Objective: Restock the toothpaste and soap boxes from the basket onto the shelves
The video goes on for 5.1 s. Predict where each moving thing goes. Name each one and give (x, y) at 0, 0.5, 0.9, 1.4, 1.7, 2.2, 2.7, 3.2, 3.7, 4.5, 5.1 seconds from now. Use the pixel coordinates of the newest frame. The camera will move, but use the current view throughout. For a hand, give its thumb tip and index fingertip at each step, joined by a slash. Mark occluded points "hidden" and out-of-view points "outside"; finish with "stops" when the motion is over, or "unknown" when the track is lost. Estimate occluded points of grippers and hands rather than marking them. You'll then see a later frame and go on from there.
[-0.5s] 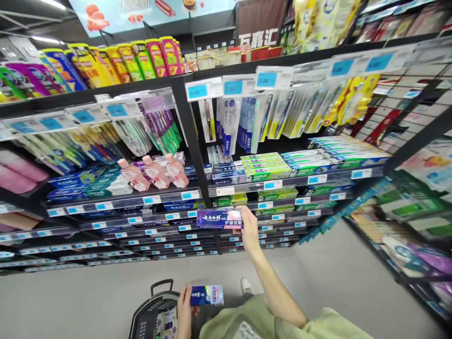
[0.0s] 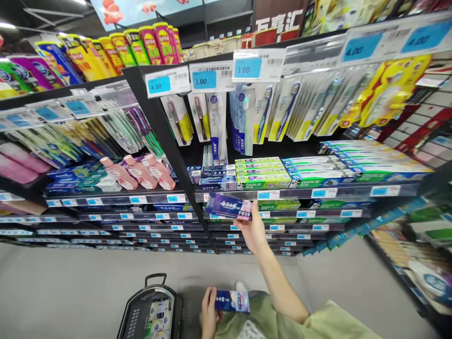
purple toothpaste box: (229, 207) (287, 209) (288, 209) (251, 217) (242, 195) (243, 195) (219, 176) (218, 170) (217, 168) (216, 177) (214, 185)
dark blue toothpaste box: (232, 300) (232, 291) (241, 291) (238, 294) (239, 294) (240, 296) (233, 300) (225, 306) (222, 304) (229, 282) (223, 174)
left hand: (215, 289)/(218, 296) (219, 273)/(220, 281) (228, 275)/(228, 282) (223, 280)/(224, 286) (225, 279)/(225, 284) (226, 279)/(227, 285) (216, 286)/(219, 292) (207, 294)/(213, 299) (205, 292)/(209, 295) (214, 298)/(211, 276) (208, 294)/(214, 290)
right hand: (254, 201)/(241, 210) (257, 202)/(256, 215) (257, 201)/(258, 215) (263, 197)/(247, 204) (265, 198)/(258, 199) (265, 199)/(259, 199) (232, 177)/(236, 172) (227, 170)/(232, 163) (228, 167)/(229, 156) (238, 282)/(228, 271) (228, 179)/(226, 169)

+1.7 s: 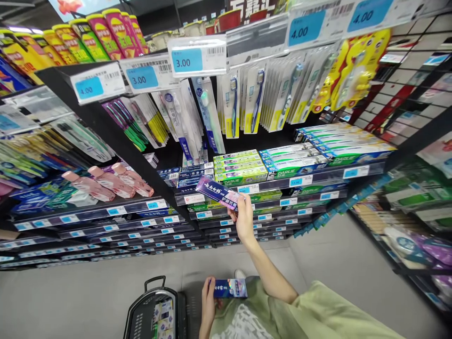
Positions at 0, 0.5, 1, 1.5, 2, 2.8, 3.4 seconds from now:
purple toothpaste box: (220, 194) (221, 194) (193, 178) (194, 171) (195, 168) (193, 178) (191, 187)
dark blue toothpaste box: (230, 288) (230, 290) (223, 295) (217, 302) (212, 301) (212, 284) (198, 176)
left hand: (215, 277)/(216, 280) (215, 277)/(218, 282) (206, 285)/(211, 289) (198, 294)/(205, 297) (195, 293)/(201, 294) (196, 304)/(195, 280) (193, 298)/(201, 292)
right hand: (240, 196)/(236, 197) (240, 198)/(236, 197) (203, 179)/(210, 172) (202, 171)/(207, 162) (204, 166)/(206, 155) (220, 283)/(212, 272) (202, 181)/(201, 170)

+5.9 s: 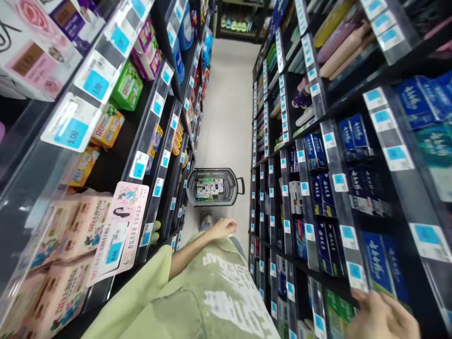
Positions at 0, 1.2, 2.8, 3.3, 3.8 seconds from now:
green and blue Darlie toothpaste box: hidden hidden (216, 195) (221, 191) (223, 188)
left hand: (234, 228)/(239, 228) (208, 200)/(209, 198) (212, 195)/(212, 193) (207, 189)/(206, 186) (205, 185)/(202, 185)

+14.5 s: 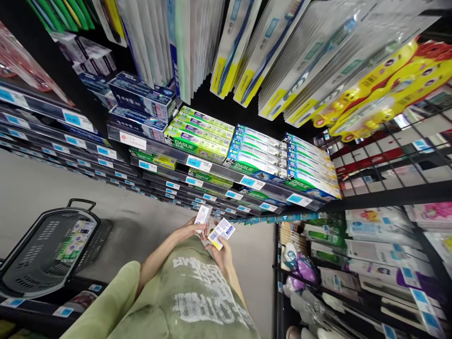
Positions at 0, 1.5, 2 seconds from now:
white and yellow soap box: (203, 218) (207, 249) (186, 292)
white and yellow soap box: (222, 233) (223, 267) (212, 314)
left hand: (206, 227)/(208, 227) (214, 266)/(214, 255) (196, 311)/(201, 288)
right hand: (219, 235)/(205, 232) (222, 271)/(214, 256) (219, 296)/(202, 298)

